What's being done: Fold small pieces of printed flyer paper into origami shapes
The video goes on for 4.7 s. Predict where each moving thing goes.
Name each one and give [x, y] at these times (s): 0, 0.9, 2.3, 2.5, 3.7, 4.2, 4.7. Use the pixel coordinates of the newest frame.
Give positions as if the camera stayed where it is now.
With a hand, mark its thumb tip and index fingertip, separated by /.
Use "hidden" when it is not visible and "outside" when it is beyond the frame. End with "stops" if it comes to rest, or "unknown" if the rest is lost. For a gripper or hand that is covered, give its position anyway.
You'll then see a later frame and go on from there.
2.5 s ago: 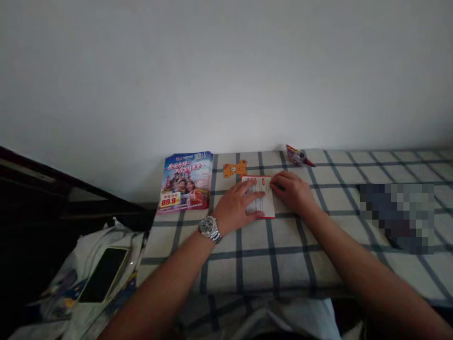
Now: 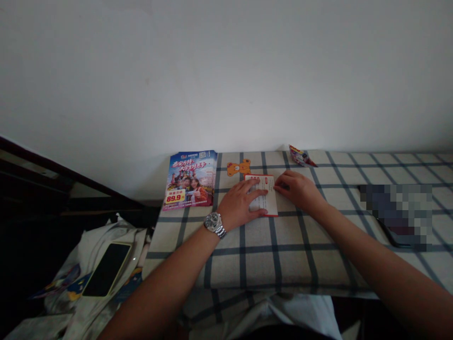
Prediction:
right hand: [276, 186]/[277, 188] [278, 211]/[278, 209] [273, 175]/[274, 177] [274, 171]/[274, 173] [278, 208]/[273, 188] [278, 208]/[273, 188] [269, 194]/[263, 182]

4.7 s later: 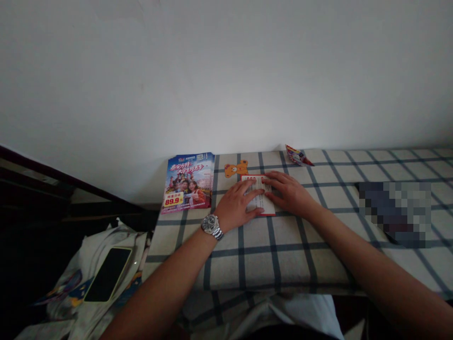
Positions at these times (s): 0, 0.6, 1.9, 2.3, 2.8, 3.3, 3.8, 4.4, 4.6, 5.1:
red and white folded flyer paper: [258, 195] [254, 193] [251, 191] [252, 189] [251, 187] [253, 187] [254, 189] [254, 193] stops
left hand: [263, 210]/[264, 192] [259, 209]/[261, 191] [258, 209]/[259, 196] [256, 204]/[260, 197] [255, 206]/[258, 193] [252, 195]/[251, 192] [251, 196]/[252, 182] stops
right hand: [268, 194]/[262, 182] [264, 196]/[259, 180] [266, 202]/[259, 186] [268, 209]/[261, 193] [270, 199]/[265, 198] [271, 197]/[268, 193] [271, 195]/[269, 190] [269, 193]/[264, 184] stops

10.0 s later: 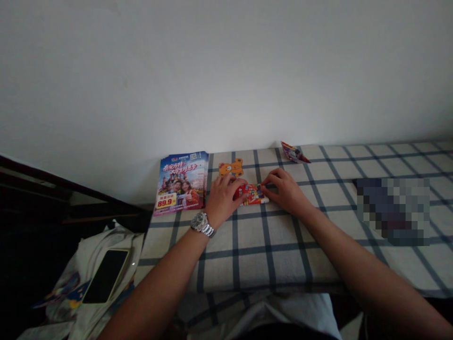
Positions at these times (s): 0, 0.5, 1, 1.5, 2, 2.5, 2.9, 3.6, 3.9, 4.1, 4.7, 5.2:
left hand: [246, 195]/[246, 186] [247, 195]/[250, 188] [248, 195]/[250, 188] [249, 195]/[252, 188] [249, 195]/[254, 189] [252, 197]/[256, 194] [253, 200]/[256, 194] stops
right hand: [263, 189]/[263, 186] [263, 188]/[263, 186] [265, 187]/[261, 185] [261, 194]/[256, 193] [259, 199]/[256, 196] [259, 200]/[257, 196] [259, 201]/[258, 195] stops

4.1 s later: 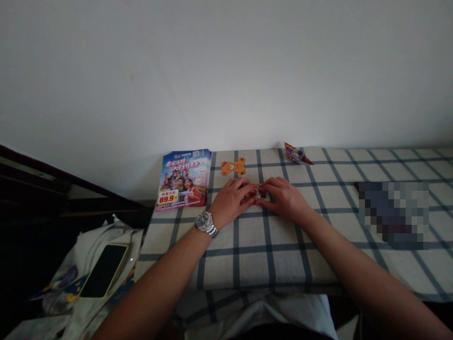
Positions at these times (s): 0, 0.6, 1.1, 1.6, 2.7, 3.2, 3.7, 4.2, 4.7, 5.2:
left hand: [254, 200]/[256, 192] [256, 200]/[257, 191] [256, 202]/[257, 192] [256, 202]/[257, 192] [256, 201]/[258, 190] [254, 201]/[259, 189] [252, 202]/[259, 189] [246, 201]/[258, 189] [243, 200]/[256, 193] [241, 202]/[257, 192]

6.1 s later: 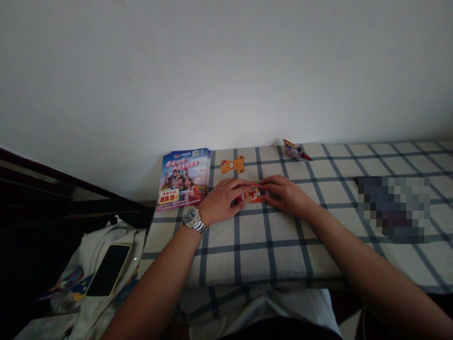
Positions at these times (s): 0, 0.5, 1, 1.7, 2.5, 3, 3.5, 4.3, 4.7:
red and white folded flyer paper: [252, 194] [253, 192] [252, 196] [250, 200] [253, 202] [249, 203] [251, 203] stops
left hand: [245, 201]/[255, 192] [248, 202]/[254, 191] [248, 199]/[253, 192] [246, 188]/[246, 178] [247, 188]/[249, 185] stops
right hand: [263, 198]/[258, 192] [263, 196]/[258, 183] [266, 191]/[265, 184] [264, 193]/[262, 189] [265, 191]/[265, 188] [265, 194]/[266, 192] [266, 190]/[267, 186] stops

